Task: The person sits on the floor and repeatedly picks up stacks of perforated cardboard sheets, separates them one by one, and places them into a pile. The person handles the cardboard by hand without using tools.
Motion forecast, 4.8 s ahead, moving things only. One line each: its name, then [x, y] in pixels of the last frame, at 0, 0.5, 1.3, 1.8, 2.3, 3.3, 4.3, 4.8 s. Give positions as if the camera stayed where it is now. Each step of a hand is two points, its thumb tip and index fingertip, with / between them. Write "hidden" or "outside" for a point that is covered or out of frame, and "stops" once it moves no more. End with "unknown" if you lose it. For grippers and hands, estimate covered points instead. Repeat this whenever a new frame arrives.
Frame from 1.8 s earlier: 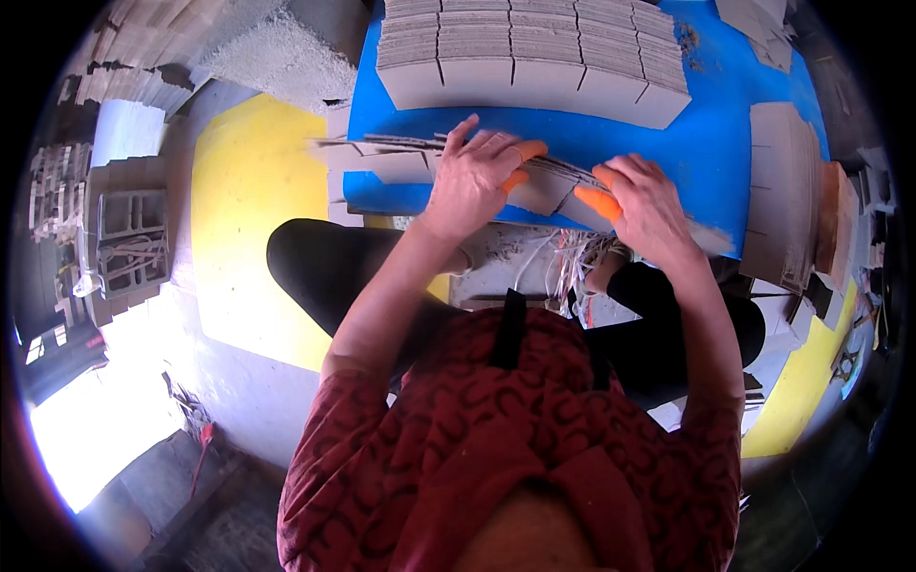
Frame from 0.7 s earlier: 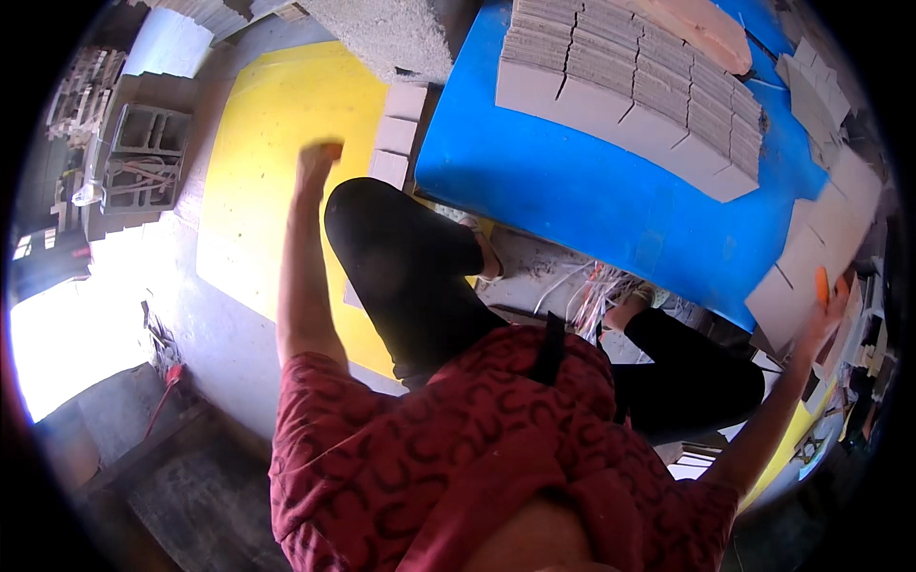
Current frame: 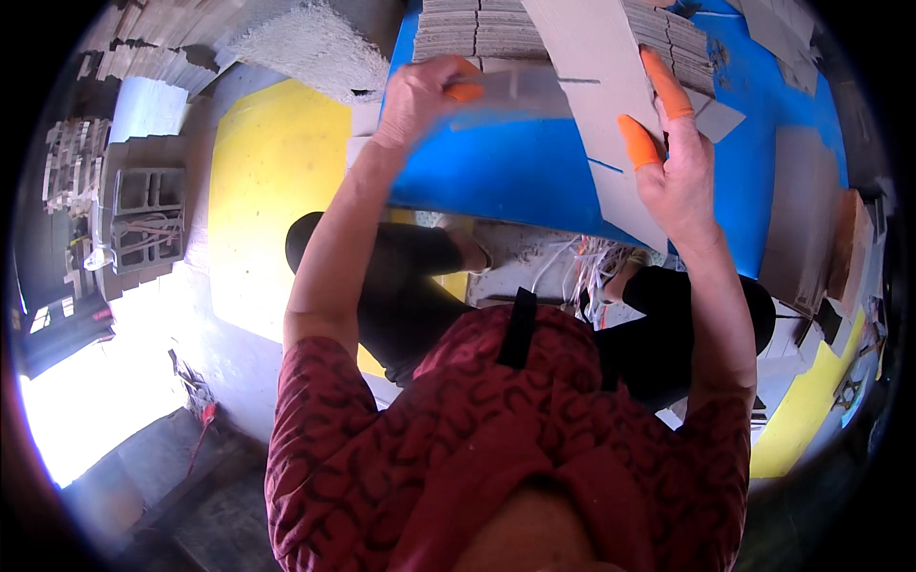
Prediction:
short slotted cardboard strip: [608, 100] [564, 114] [565, 108] [534, 118] [571, 126] [491, 164] [481, 161] [478, 154]
long slotted cardboard strip: [551, 93] [671, 208] [666, 205] [664, 217] [673, 222] [606, 200] [594, 206] [599, 204]
long slotted cardboard strip: hidden [551, 94] [585, 100] [632, 165] [647, 169] [573, 149] [568, 151] [560, 151]
long slotted cardboard strip: hidden hidden hidden [576, 90] [582, 79] [543, 118] [540, 106] [538, 107]
short slotted cardboard strip: hidden hidden hidden hidden hidden [794, 208] [748, 202] [709, 174]
left hand: [470, 88]/[472, 76] [574, 199]/[571, 187] [471, 67]/[467, 55] [534, 155]/[533, 138] [459, 62]/[453, 48] [386, 120]/[385, 99] [588, 206]/[593, 197] [596, 208]/[598, 189]
right hand: [647, 136]/[648, 76] [597, 147]/[606, 86] [609, 155]/[611, 98] [593, 181]/[579, 123] [626, 195]/[618, 141] [658, 215]/[649, 180] [768, 227]/[773, 184] [723, 199]/[733, 156]

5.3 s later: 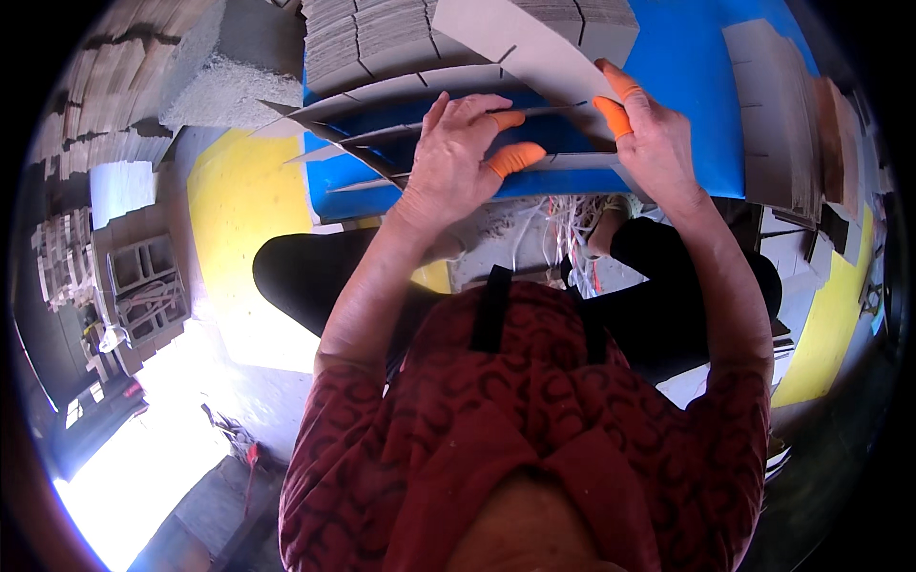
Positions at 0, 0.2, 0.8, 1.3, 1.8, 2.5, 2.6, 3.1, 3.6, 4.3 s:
short slotted cardboard strip: [351, 150] [338, 144] [327, 139] [355, 143] [358, 146] [355, 144] [354, 144] [372, 145] [372, 148] [368, 140]
long slotted cardboard strip: [530, 164] [489, 167] [479, 171] [496, 166] [490, 166] [508, 168] [506, 169] [511, 170] [509, 173] hidden
long slotted cardboard strip: [458, 120] [473, 120] [458, 127] [469, 123] [456, 125] [464, 127] [462, 127] [466, 128] [447, 133] [434, 133]
long slotted cardboard strip: [408, 86] [413, 83] [406, 97] [419, 95] [406, 100] [418, 97] [416, 97] [401, 106] [375, 116] [360, 110]
short slotted cardboard strip: [551, 64] [541, 72] [548, 109] [565, 106] [561, 105] [554, 103] [551, 105] [576, 119] [602, 135] [546, 100]
short slotted cardboard strip: hidden hidden [763, 103] [732, 79] [537, 73] [503, 115] [501, 117] hidden hidden [497, 93]
short slotted cardboard strip: hidden hidden hidden hidden [658, 72] [619, 8] [617, 2] [570, 91] [438, 89] [425, 104]
left hand: [522, 150]/[515, 120] [477, 101]/[470, 77] [430, 157]/[427, 127] [445, 172]/[446, 162] [449, 173]/[448, 163] [456, 176]/[452, 162] [455, 178]/[450, 163] [472, 178]/[464, 170] [474, 181]/[465, 178] [477, 187]/[468, 179]
right hand: [626, 120]/[608, 67] [617, 124]/[595, 70] [747, 97]/[755, 75] [791, 147]/[788, 101] [624, 134]/[600, 79] [653, 71]/[642, 22] [671, 82]/[667, 40] [655, 157]/[640, 83] [530, 134]/[482, 69] [503, 145]/[464, 98]

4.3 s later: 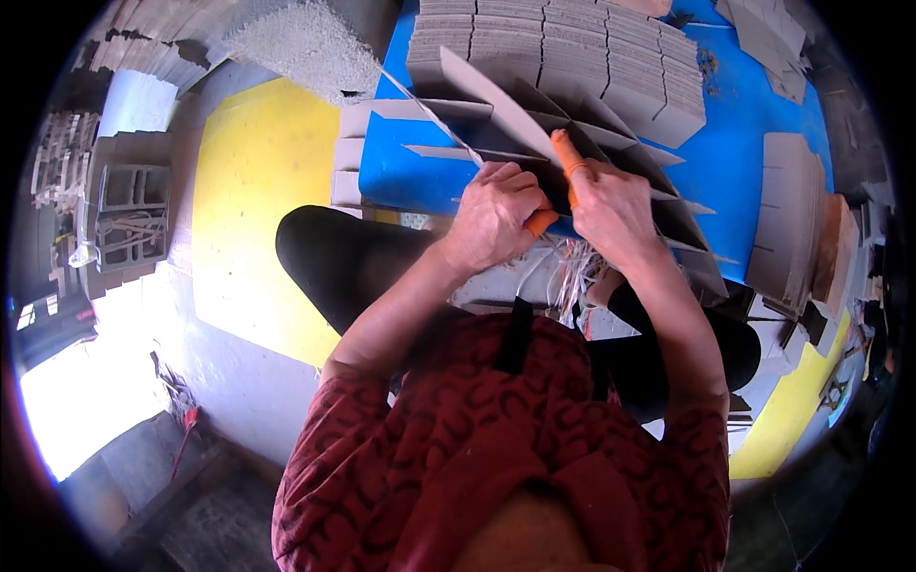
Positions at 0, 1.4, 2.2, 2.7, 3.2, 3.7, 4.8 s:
assembled cardboard divider: hidden [532, 125] [315, 226] [346, 187] stops
short slotted cardboard strip: hidden [801, 222] [803, 207] [692, 88] [595, 101] [569, 127] [537, 143]
long slotted cardboard strip: hidden hidden hidden [536, 91] [537, 88] [626, 168] [637, 200]
left hand: [544, 218]/[541, 209] [441, 143]/[444, 123] [307, 244]/[304, 240] [335, 104]/[343, 94] [455, 74]/[458, 58] [533, 162]/[532, 154] [497, 139]/[491, 130]
right hand: [578, 189]/[561, 137] [710, 186]/[724, 168] [814, 239]/[821, 235] [743, 157]/[736, 125] [634, 129]/[640, 73] [588, 140]/[606, 85] [586, 181]/[568, 129]

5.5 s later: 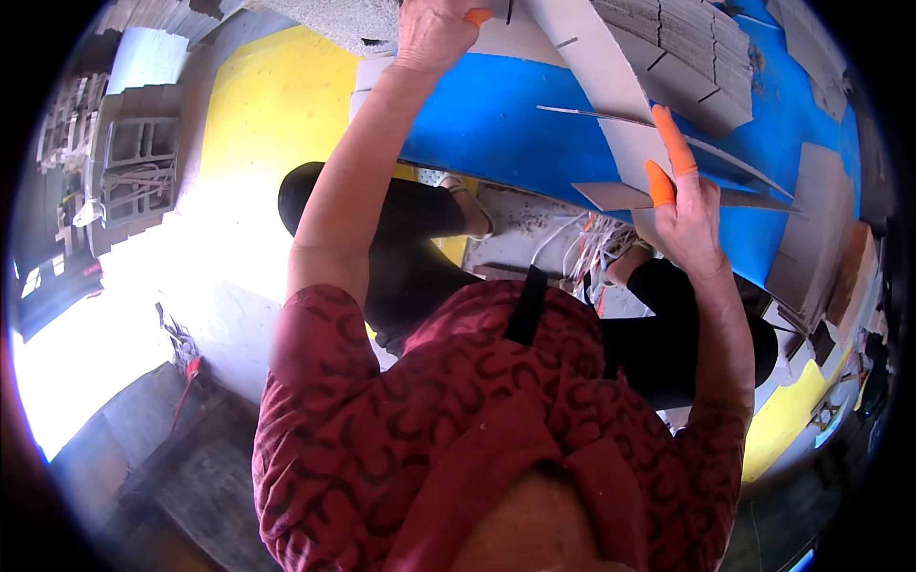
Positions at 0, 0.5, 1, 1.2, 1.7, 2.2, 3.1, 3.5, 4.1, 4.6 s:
short slotted cardboard strip: [618, 100] [564, 119] [461, 119] [470, 127] [447, 97] [444, 99] [443, 98] [439, 94] [434, 87] [431, 101]
long slotted cardboard strip: [694, 197] [688, 193] [577, 160] [604, 165] [605, 160] [596, 159] [573, 174] [578, 169] [582, 185] [577, 176]
long slotted cardboard strip: [687, 139] [663, 142] [571, 103] [590, 101] [569, 99] [553, 99] [570, 119] [572, 115] [582, 129] [566, 124]
long slotted cardboard strip: [623, 54] [622, 92] [567, 69] [572, 62] [541, 56] [535, 56] [501, 54] [494, 56] [566, 80] [535, 75]
short slotted cardboard strip: hidden hidden [824, 234] [810, 225] [810, 222] [748, 167] [697, 135] [689, 129] [706, 170] [690, 171]
left hand: [490, 19]/[498, 2] [504, 81]/[495, 68] [356, 55]/[371, 36] [450, 88]/[462, 59] [602, 168]/[607, 154] [601, 165]/[607, 152] [565, 86]/[580, 70] [563, 87]/[578, 73] [558, 110]/[570, 82] [535, 158]/[545, 143]
right hand: [656, 170]/[665, 120] [620, 173]/[589, 123] [695, 188]/[696, 154] [812, 208]/[830, 200] [839, 249]/[850, 211] [760, 182]/[781, 155] [717, 184]/[724, 132] [711, 177]/[711, 129] [778, 178]/[793, 149] [856, 262]/[865, 239]

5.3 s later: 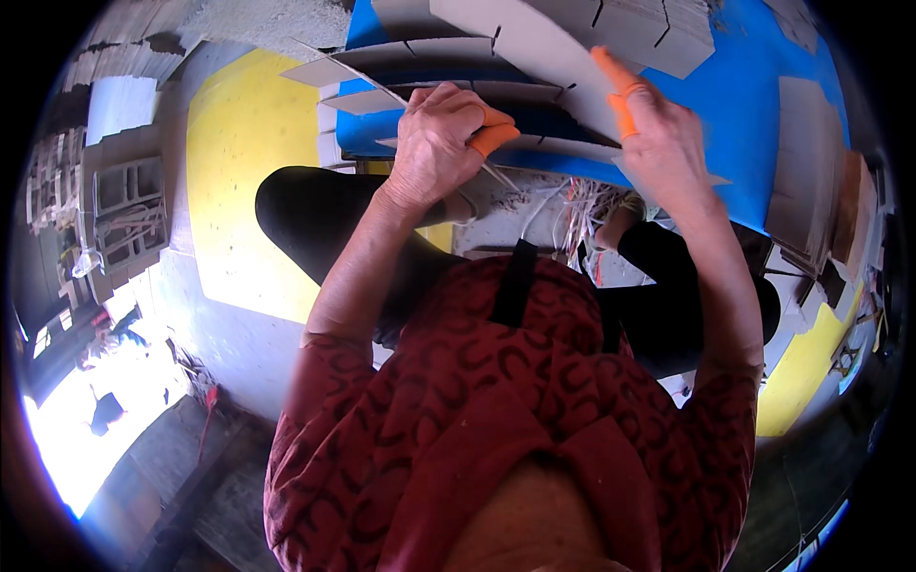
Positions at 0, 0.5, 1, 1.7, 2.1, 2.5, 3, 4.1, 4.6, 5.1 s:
short slotted cardboard strip: [394, 97] [392, 95] [385, 90] [418, 88] [417, 93] [412, 89] [391, 85] hidden hidden hidden
long slotted cardboard strip: [551, 144] [548, 144] [551, 145] [570, 149] [562, 153] [562, 154] hidden hidden hidden hidden
long slotted cardboard strip: [501, 90] [501, 92] [513, 91] [535, 94] [504, 94] [503, 94] hidden hidden hidden hidden
long slotted cardboard strip: [451, 50] [455, 50] [468, 50] [485, 55] [451, 58] [426, 58] hidden hidden hidden hidden
short slotted cardboard strip: [623, 92] [619, 86] [640, 102] [658, 111] [667, 116] [646, 91] hidden hidden hidden hidden
short slotted cardboard strip: [565, 64] [552, 81] [564, 90] [571, 81] [574, 76] [579, 69] hidden hidden hidden hidden
short slotted cardboard strip: [799, 160] [799, 160] [806, 161] [652, 105] [540, 78] [481, 47] [419, 71] hidden hidden hidden
assembled cardboard divider: hidden hidden hidden hidden hidden hidden [536, 109] [324, 160] [334, 110] hidden
left hand: [506, 137]/[501, 124] [503, 136]/[500, 124] [472, 145]/[476, 122] [513, 141]/[518, 133] [517, 150]/[520, 142] [523, 156]/[522, 145] [518, 191]/[561, 115] [311, 205]/[310, 197] [311, 176]/[309, 170] [282, 127]/[315, 131]
right hand: [625, 107]/[602, 52] [620, 130]/[589, 75] [764, 117]/[769, 90] [687, 164]/[704, 120] [612, 140]/[608, 82] [598, 142]/[571, 69] [629, 90]/[630, 60] [563, 194]/[568, 153] [567, 199]/[572, 159] [767, 351]/[770, 336]

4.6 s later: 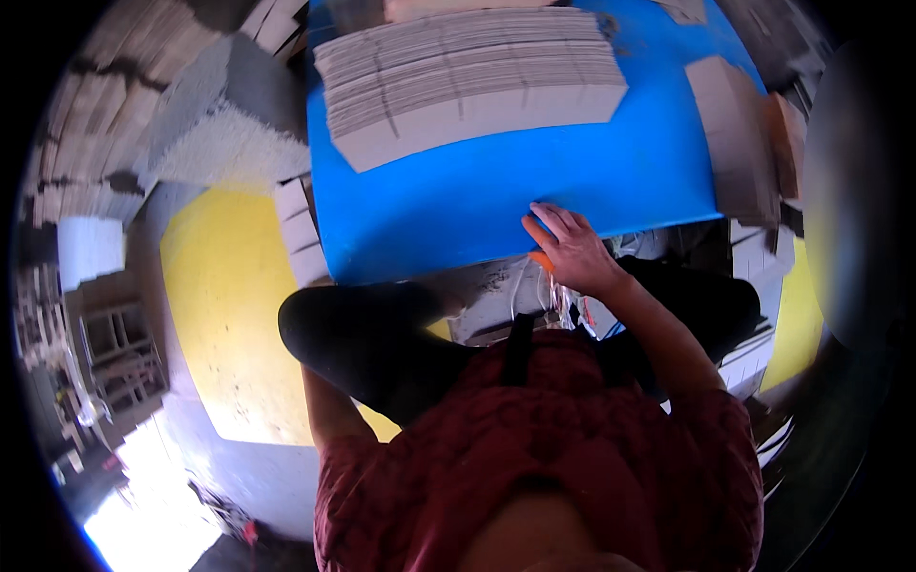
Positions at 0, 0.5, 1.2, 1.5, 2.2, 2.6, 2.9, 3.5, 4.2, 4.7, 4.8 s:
stack of slotted cardboard strips: hidden [740, 346] [740, 346] [740, 346] [740, 346] [743, 343] [744, 344] [796, 332] [658, 157] [515, 185] [508, 186]
left hand: [298, 304]/[294, 299] [267, 263]/[297, 261] [258, 261]/[288, 253] [253, 261]/[283, 254] [246, 255]/[274, 250] [249, 254]/[279, 250] [256, 256]/[285, 253] [288, 215]/[287, 209] [689, 229]/[609, 106] [476, 222]/[506, 132] [472, 221]/[501, 132]
right hand: [539, 254]/[532, 219] [760, 293]/[757, 280] [712, 374]/[706, 373] [707, 385]/[705, 381] [695, 365]/[697, 362] [720, 370]/[710, 361] [724, 364]/[722, 359] [770, 371]/[772, 362] [671, 265]/[666, 229] [657, 163]/[641, 148] [661, 147]/[640, 134]

